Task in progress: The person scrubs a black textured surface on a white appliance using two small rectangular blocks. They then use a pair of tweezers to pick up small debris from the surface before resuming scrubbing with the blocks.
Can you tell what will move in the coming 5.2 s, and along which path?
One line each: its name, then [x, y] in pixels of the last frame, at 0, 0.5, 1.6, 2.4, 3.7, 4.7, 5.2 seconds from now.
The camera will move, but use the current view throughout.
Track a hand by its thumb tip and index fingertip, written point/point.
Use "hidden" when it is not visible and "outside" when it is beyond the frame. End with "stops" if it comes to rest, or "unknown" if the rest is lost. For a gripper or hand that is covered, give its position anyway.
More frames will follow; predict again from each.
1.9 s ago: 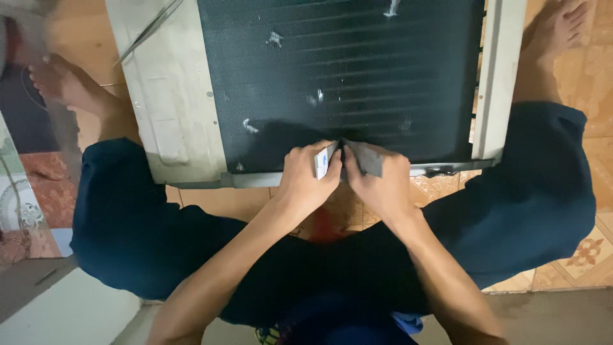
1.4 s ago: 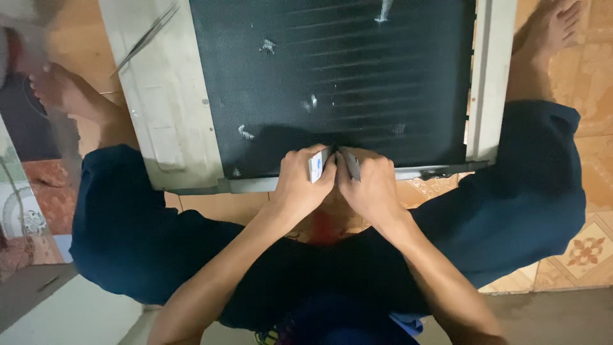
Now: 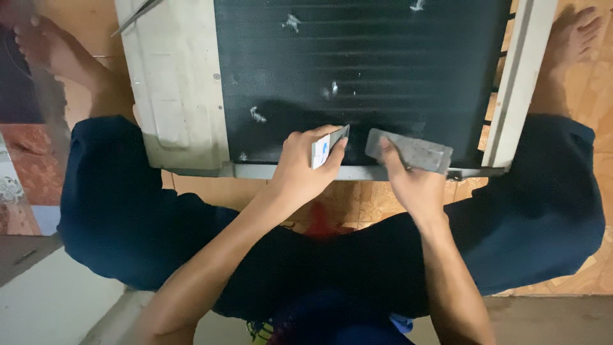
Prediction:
flat metal blade with white and blue label: [329, 145] [330, 140] [335, 147] [336, 150] [337, 156] [329, 144] [329, 143]
plain grey flat metal blade: [409, 151] [397, 156] [385, 157] [369, 157] [368, 159] [394, 152] [382, 155]
left hand: [340, 141]/[347, 137] [342, 134]/[348, 124] [345, 143]/[350, 138] [348, 148]/[351, 148] [349, 149]/[345, 170] [338, 141]/[340, 144] [340, 138]/[343, 135]
right hand: [387, 145]/[383, 147] [377, 140]/[370, 160] [366, 147]/[361, 163] [354, 140]/[363, 174] [351, 144]/[359, 172] [386, 137]/[382, 173] [373, 142]/[381, 182]

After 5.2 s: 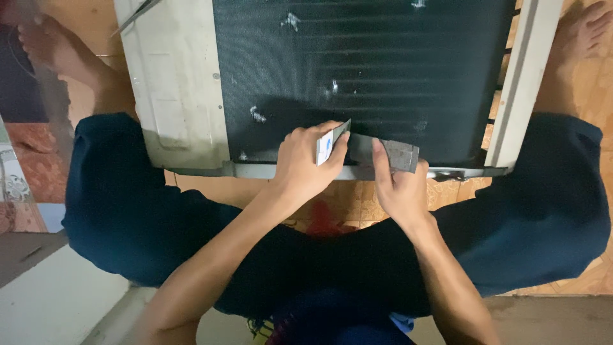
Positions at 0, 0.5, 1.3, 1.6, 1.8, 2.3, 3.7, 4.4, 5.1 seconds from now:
plain grey flat metal blade: [385, 153] [377, 157] [369, 154] [370, 157] [368, 156] [405, 151] [377, 153] [374, 154] [372, 153]
left hand: [342, 136]/[345, 133] [342, 135]/[348, 130] [343, 149]/[346, 158] [345, 145]/[347, 159] [343, 143]/[346, 161] [334, 137]/[341, 135] [339, 132]/[345, 128] [344, 145]/[342, 160] [343, 144]/[339, 167]
right hand: [376, 140]/[383, 180] [362, 142]/[368, 178] [350, 140]/[362, 170] [350, 143]/[357, 170] [349, 142]/[355, 165] [395, 137]/[384, 159] [365, 141]/[372, 176] [352, 141]/[364, 172] [349, 138]/[363, 177]

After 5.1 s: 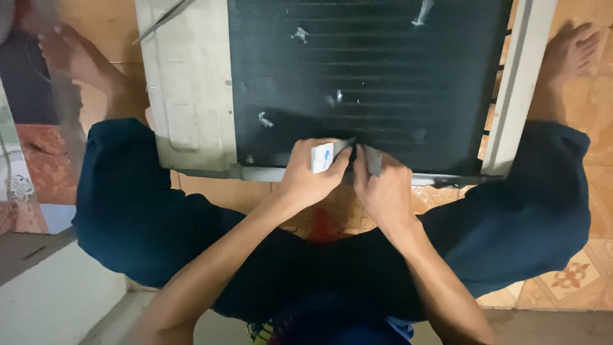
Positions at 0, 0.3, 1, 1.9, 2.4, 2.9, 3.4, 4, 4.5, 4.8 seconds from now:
flat metal blade with white and blue label: [330, 154] [320, 147] [330, 150] [331, 147] [334, 148] [337, 157] [339, 163] [318, 139] [315, 150] [308, 146]
plain grey flat metal blade: [372, 160] [388, 157] [385, 157] [379, 159] [379, 159] [373, 160] [379, 165] [427, 141] [411, 144] [421, 139]
left hand: [345, 151]/[341, 173] [332, 143]/[339, 160] [342, 143]/[349, 146] [341, 141]/[350, 140] [340, 142]/[350, 144] [348, 153]/[347, 167] [347, 154]/[348, 172] [338, 132]/[346, 133] [343, 149]/[348, 144] [327, 141]/[344, 121]
right hand: [350, 146]/[363, 183] [374, 146]/[376, 172] [372, 148]/[376, 176] [365, 149]/[375, 181] [365, 148]/[374, 179] [354, 148]/[364, 175] [359, 152]/[364, 173] [399, 131]/[401, 138] [384, 147]/[395, 130] [396, 133]/[397, 140]

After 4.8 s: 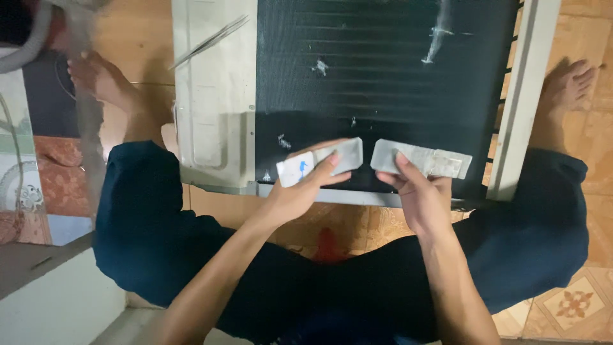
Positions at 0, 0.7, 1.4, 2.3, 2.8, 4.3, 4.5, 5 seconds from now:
flat metal blade with white and blue label: [320, 162] [332, 171] [308, 158] [226, 108] [229, 66] [220, 59] [215, 56] [189, 36]
plain grey flat metal blade: [421, 160] [430, 188] [457, 184] [509, 114] [561, 18] outside outside outside
left hand: [338, 158]/[353, 142] [352, 170]/[365, 151] [329, 146]/[335, 119] [221, 71]/[255, 44] [230, 78]/[227, 50] [225, 73]/[213, 48] [225, 73]/[211, 55] [199, 55]/[178, 33]
right hand: [399, 154]/[400, 160] [389, 187]/[410, 163] [426, 167]/[424, 164] [534, 88]/[521, 90] [574, 43]/[591, 2] [587, 24]/outside [567, 26]/outside [567, 15]/[608, 0]

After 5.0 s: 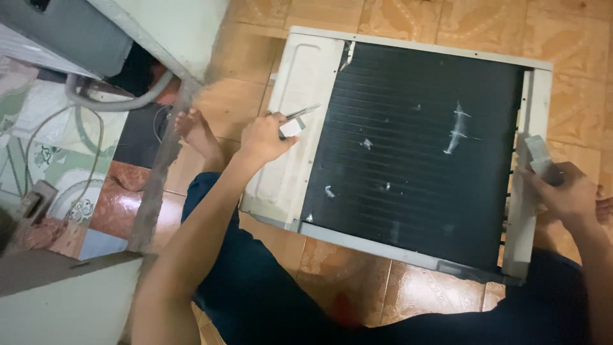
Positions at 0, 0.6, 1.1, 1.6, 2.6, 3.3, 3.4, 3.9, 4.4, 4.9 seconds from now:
flat metal blade with white and blue label: [289, 128] [301, 142] [303, 141] [323, 141] [315, 146] [312, 143] [314, 142] [311, 143] stops
plain grey flat metal blade: [542, 160] [543, 163] [545, 166] [543, 167] [558, 160] [560, 170] [560, 171] [551, 167] [549, 166] [546, 169]
left hand: [292, 139]/[283, 125] [301, 153]/[299, 138] [301, 153]/[305, 136] [329, 155]/[324, 134] [318, 159]/[314, 140] [314, 158]/[312, 137] [316, 156]/[314, 136] [315, 158]/[311, 138] [313, 157]/[311, 138] [309, 160]/[311, 139]
right hand: [529, 176]/[553, 174] [528, 178]/[555, 183] [528, 177]/[560, 177] [530, 182]/[558, 179] [522, 173]/[559, 183] [552, 165]/outside [537, 165]/[558, 190] [530, 167]/[546, 185] [532, 168]/[545, 185] [528, 176]/[551, 183]

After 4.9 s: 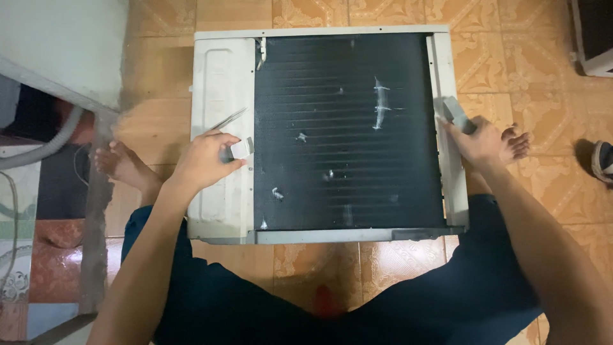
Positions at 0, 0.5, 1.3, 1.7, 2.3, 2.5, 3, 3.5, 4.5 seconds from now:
flat metal blade with white and blue label: [238, 150] [274, 141] [259, 135] [191, 120] [282, 149] [272, 146] [267, 143] [259, 154] [250, 145]
plain grey flat metal blade: [458, 116] [433, 121] [416, 120] [494, 110] [468, 118] [461, 116] [453, 133] [465, 133] [450, 133]
left hand: [241, 165]/[238, 143] [273, 153]/[269, 125] [243, 125]/[236, 121] [186, 115]/[186, 114] [300, 161]/[287, 137] [295, 161]/[272, 139] [280, 156]/[276, 138] [268, 151]/[283, 135] [271, 163]/[263, 144]
right hand: [445, 126]/[466, 128] [418, 122]/[404, 117] [416, 111]/[411, 102] [471, 105]/[483, 124] [448, 116]/[436, 125] [436, 115]/[430, 124] [430, 139]/[428, 143] [444, 138]/[440, 123] [429, 136]/[428, 141]

